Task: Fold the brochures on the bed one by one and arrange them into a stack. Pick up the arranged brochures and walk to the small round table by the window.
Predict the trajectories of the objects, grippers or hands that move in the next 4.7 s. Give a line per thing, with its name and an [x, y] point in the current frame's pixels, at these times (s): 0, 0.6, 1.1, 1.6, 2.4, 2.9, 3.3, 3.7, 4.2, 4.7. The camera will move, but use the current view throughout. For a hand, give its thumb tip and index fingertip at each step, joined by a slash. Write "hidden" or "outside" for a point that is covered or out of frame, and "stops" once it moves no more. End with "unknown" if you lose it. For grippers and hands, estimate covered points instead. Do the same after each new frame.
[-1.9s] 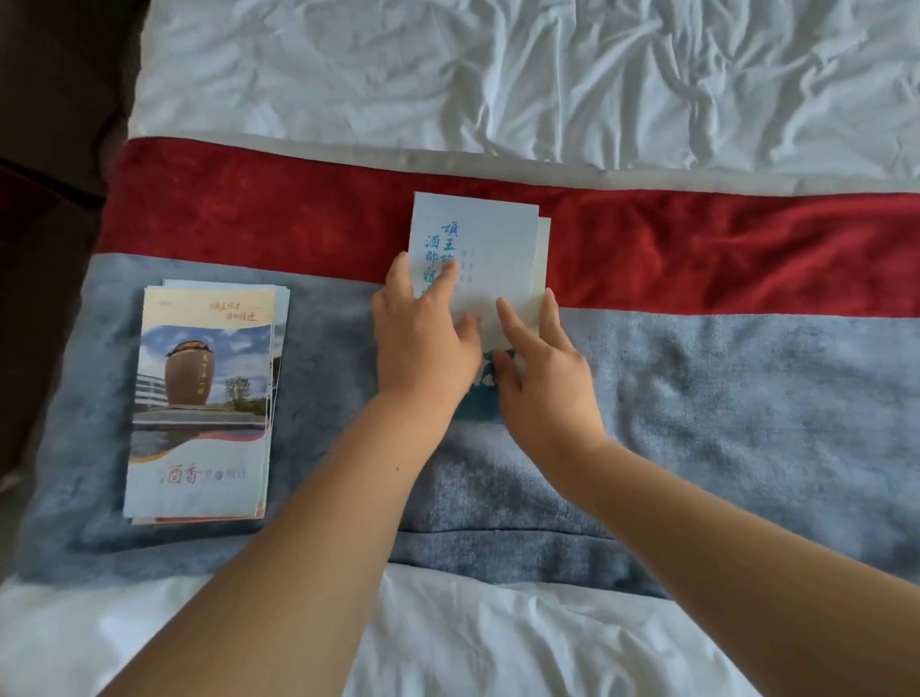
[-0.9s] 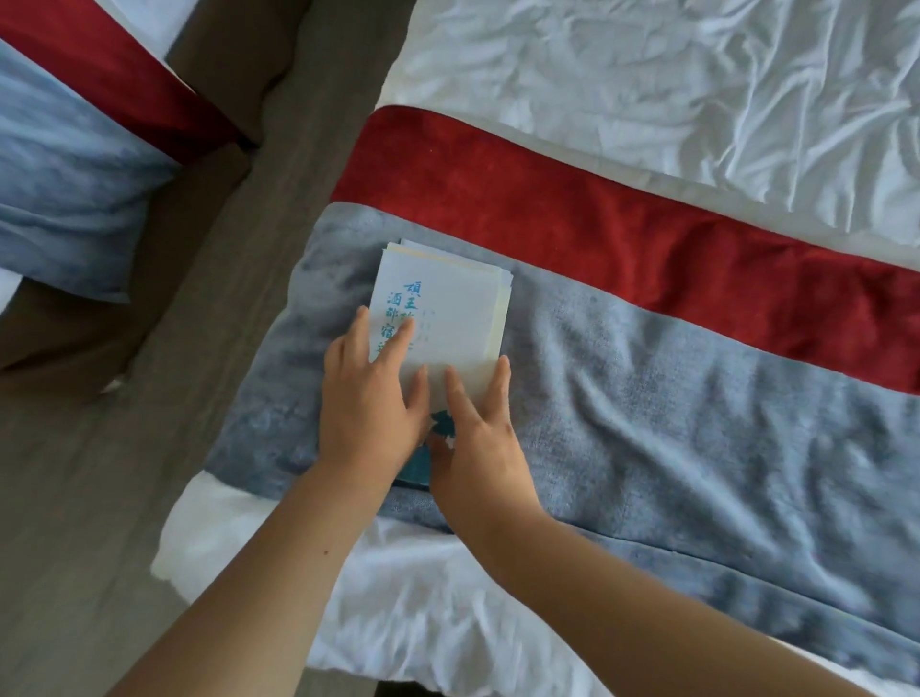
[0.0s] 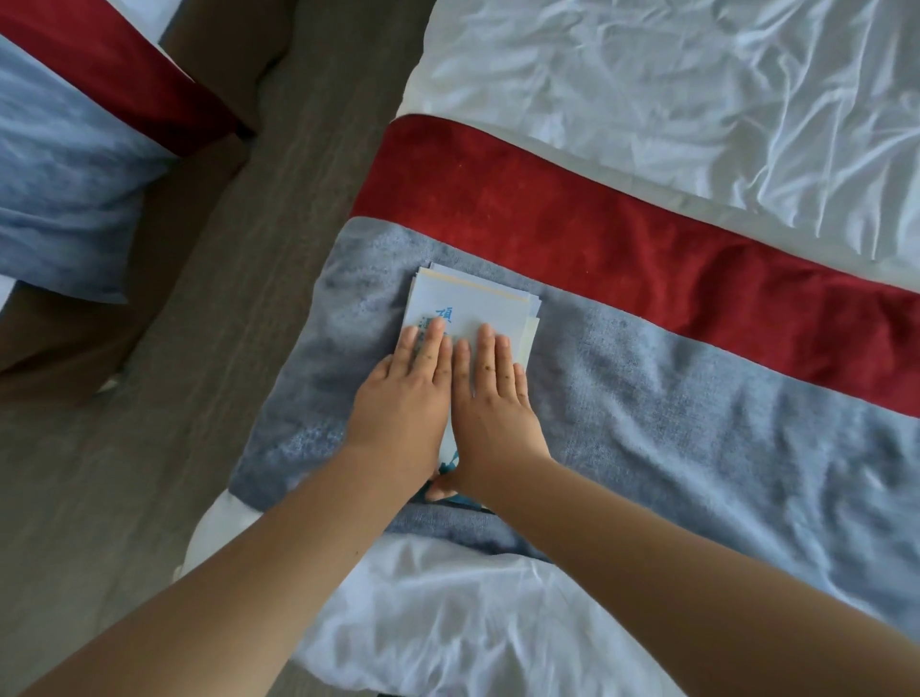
white and teal calligraphy brochures: [460, 385] [460, 385] [454, 385] [454, 386] [442, 392] [437, 408] [537, 466] outside hidden hidden
left hand: [444, 445]/[450, 325] [460, 409]/[447, 327] [428, 365]/[410, 316] [449, 392]/[407, 326] [439, 395]/[399, 336] [443, 414]/[390, 352] [526, 466]/[489, 392] unknown
right hand: [418, 485]/[469, 336] [435, 462]/[480, 337] [477, 414]/[500, 340] [471, 424]/[488, 347] [472, 405]/[490, 337] [445, 422]/[475, 353] [560, 517]/[590, 399] unknown

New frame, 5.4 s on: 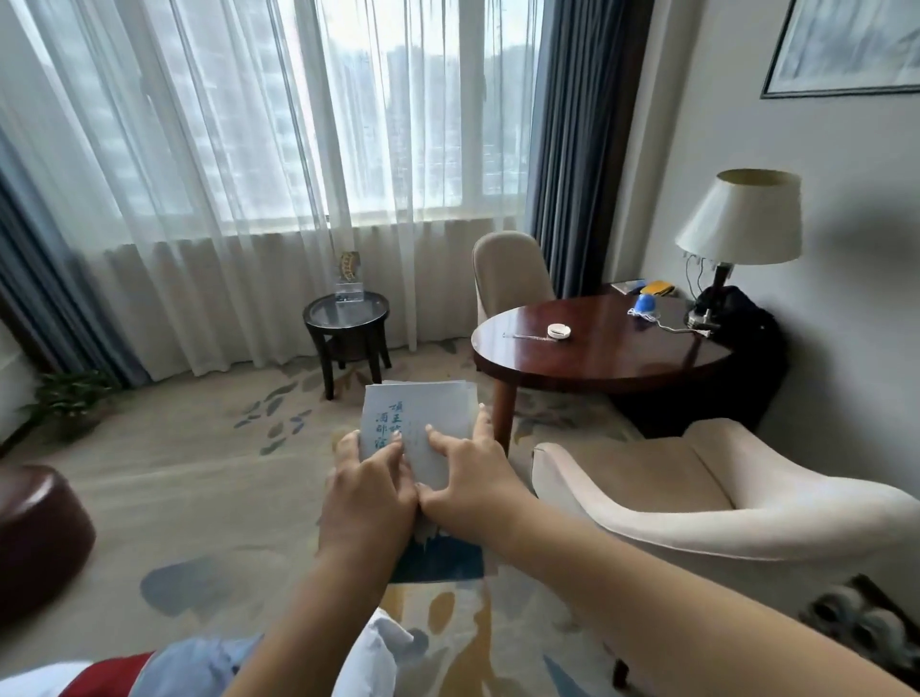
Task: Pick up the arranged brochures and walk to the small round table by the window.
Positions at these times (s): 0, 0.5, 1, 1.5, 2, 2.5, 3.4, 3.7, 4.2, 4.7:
white and teal calligraphy brochures: [420, 479] [430, 382] [377, 303] [382, 258] [354, 236] [328, 225] [328, 219] [329, 223] [340, 250] [342, 290]
left hand: [403, 459]/[396, 437] [415, 368]/[405, 356] [364, 288]/[363, 283] [371, 246]/[369, 244] [344, 227]/[342, 225] [320, 217]/[320, 218] [322, 214]/[322, 214] [325, 220]/[326, 217] [335, 248]/[330, 244] [339, 289]/[333, 285]
right hand: [407, 478]/[431, 424] [421, 383]/[433, 348] [366, 298]/[383, 281] [373, 252]/[385, 242] [345, 231]/[357, 224] [320, 220]/[333, 217] [324, 215]/[333, 213] [326, 223]/[331, 221] [337, 249]/[343, 249] [342, 292]/[347, 290]

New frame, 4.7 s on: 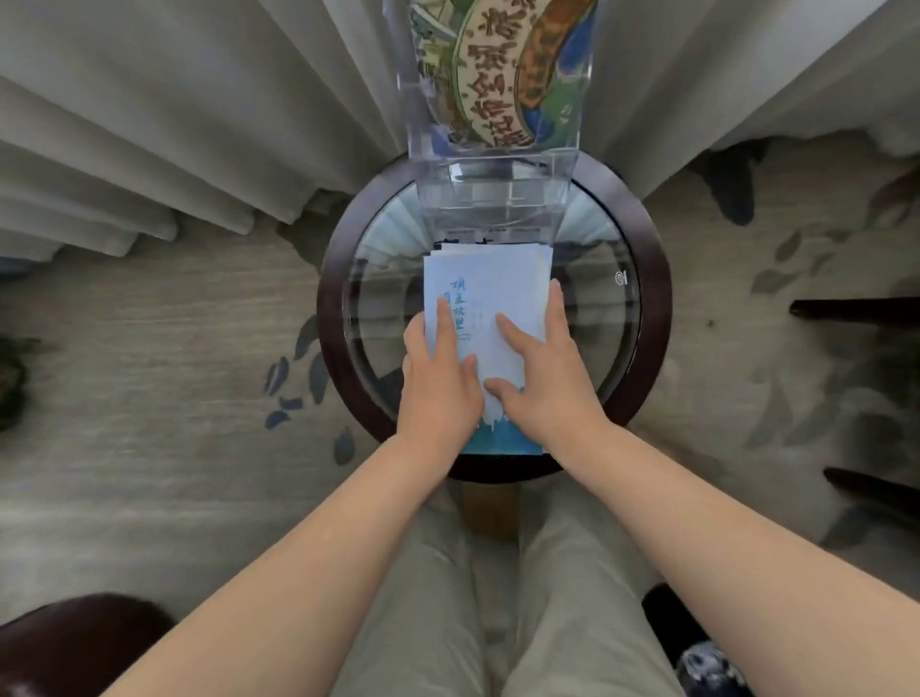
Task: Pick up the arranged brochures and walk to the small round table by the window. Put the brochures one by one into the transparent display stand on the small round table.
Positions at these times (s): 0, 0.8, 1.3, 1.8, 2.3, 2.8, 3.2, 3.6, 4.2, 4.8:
white and teal calligraphy brochures: [489, 352] [490, 354] [496, 353] [502, 354] [495, 288] [500, 189] [488, 201] [484, 178] [483, 160] [487, 108]
left hand: [470, 351]/[432, 295] [471, 359]/[460, 312] [484, 353]/[463, 311] [502, 347]/[451, 294] [486, 292]/[437, 223] [464, 246]/[417, 169] [459, 250]/[405, 161] [453, 237]/[375, 143] [443, 215]/[348, 122] [436, 197]/[337, 107]
right hand: [489, 381]/[505, 315] [493, 373]/[501, 316] [494, 375]/[552, 298] [513, 367]/[558, 293] [525, 309]/[548, 230] [531, 252]/[547, 172] [517, 267]/[528, 191] [528, 232]/[580, 143] [539, 220]/[611, 123] [542, 194]/[624, 87]

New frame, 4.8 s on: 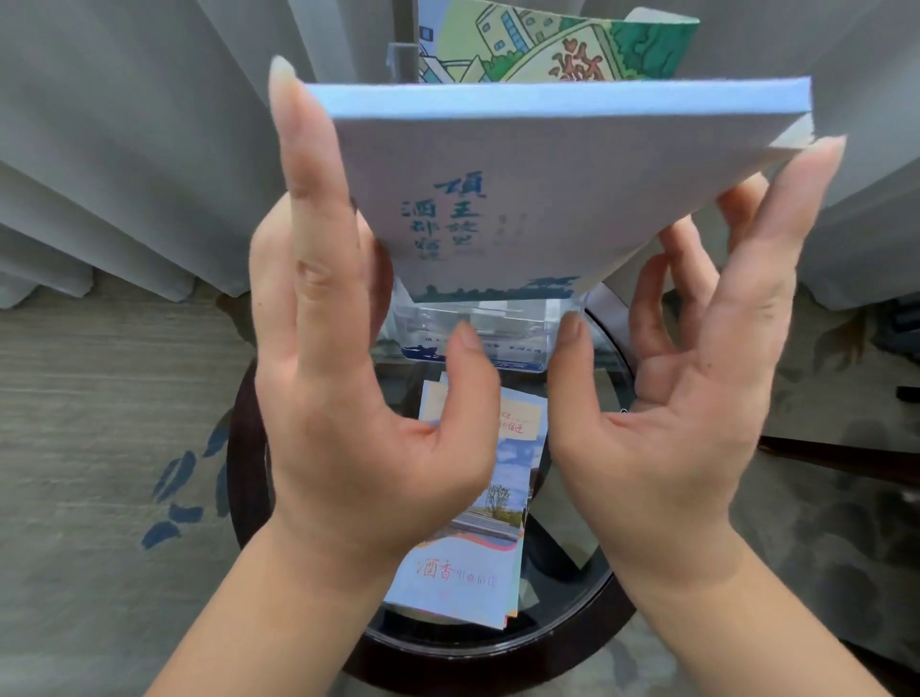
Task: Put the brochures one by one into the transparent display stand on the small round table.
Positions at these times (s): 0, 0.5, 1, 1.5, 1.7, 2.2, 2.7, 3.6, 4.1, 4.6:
white and teal calligraphy brochures: [525, 194] [511, 280] [505, 285] [495, 253] [495, 253] [500, 261] stops
brochure stack with brown jar photo: [477, 506] [477, 506] [477, 506] [477, 506] [477, 506] [477, 506] [471, 529] [482, 535] [480, 543] [446, 487]
left hand: [436, 308]/[289, 142] [456, 352]/[385, 214] [451, 340]/[428, 214] [475, 283]/[442, 162] [471, 314]/[456, 190] [460, 425]/[432, 345] [448, 491]/[438, 428] [454, 475]/[436, 391] [430, 472]/[411, 391] [391, 397]/[328, 320]
right hand: [584, 320]/[749, 192] [547, 370]/[660, 266] [532, 375]/[578, 253] [502, 322]/[526, 209] [512, 335]/[527, 220] [502, 446]/[520, 365] [490, 504]/[516, 445] [500, 508]/[528, 433] [505, 469]/[575, 368] [518, 400]/[532, 314]

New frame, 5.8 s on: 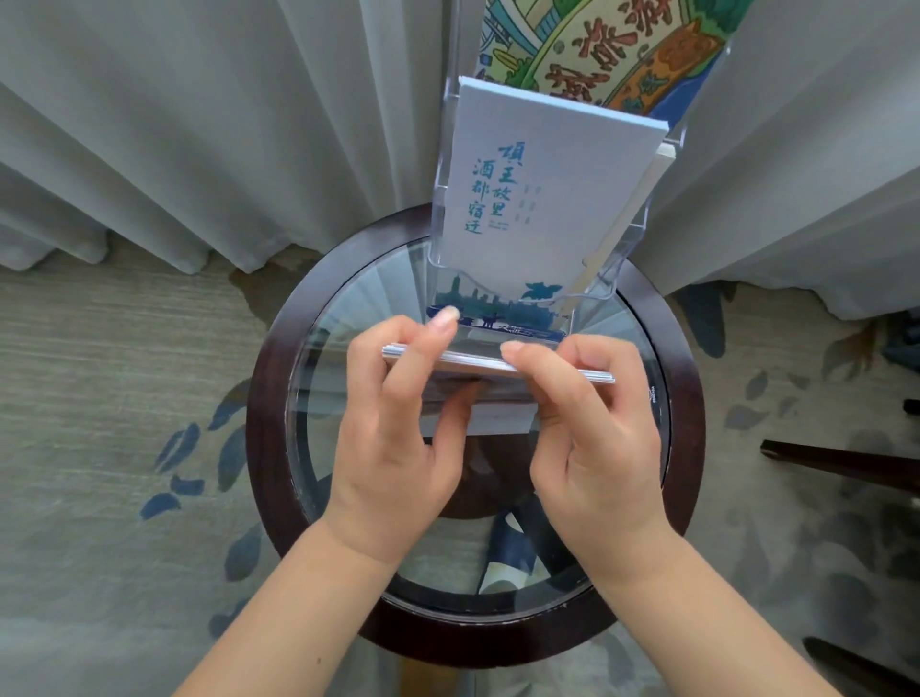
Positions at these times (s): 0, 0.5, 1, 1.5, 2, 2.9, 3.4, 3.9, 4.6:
brochure stack with brown jar photo: [492, 385] [542, 303] hidden hidden outside outside outside outside [540, 154]
left hand: [457, 375]/[441, 309] [452, 314]/[444, 209] unknown
right hand: [561, 380]/[531, 334] [656, 292]/[586, 235] unknown

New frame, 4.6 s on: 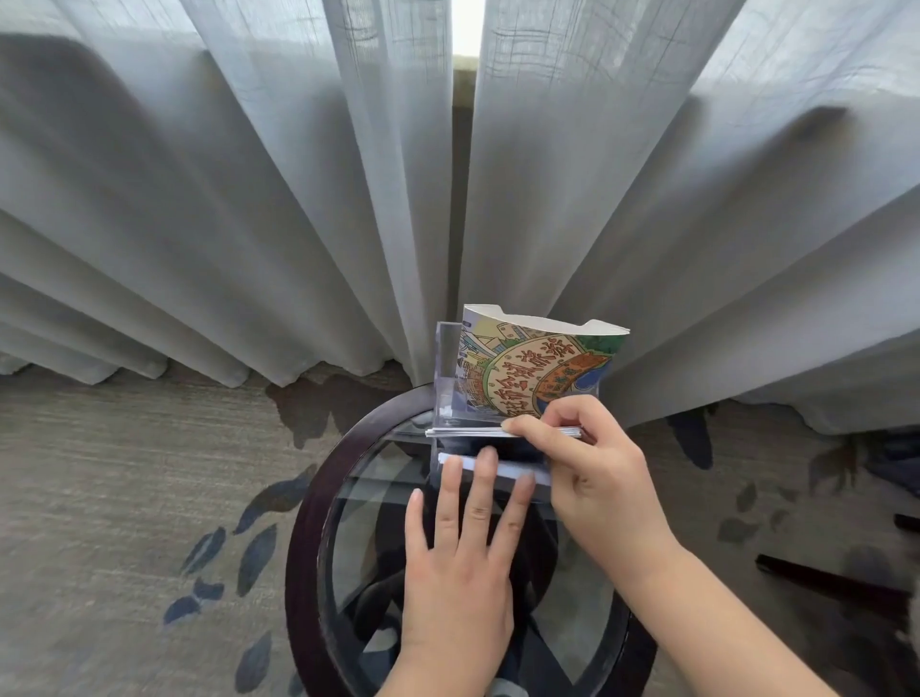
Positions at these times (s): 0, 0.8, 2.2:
brochure stack with brown jar photo: [500, 440] [509, 424] [523, 384]
left hand: [494, 580]/[509, 466] [487, 534]/[511, 440] [488, 471]/[502, 391]
right hand: [560, 442]/[518, 418] [537, 477]/[535, 414] [527, 473]/[542, 389]

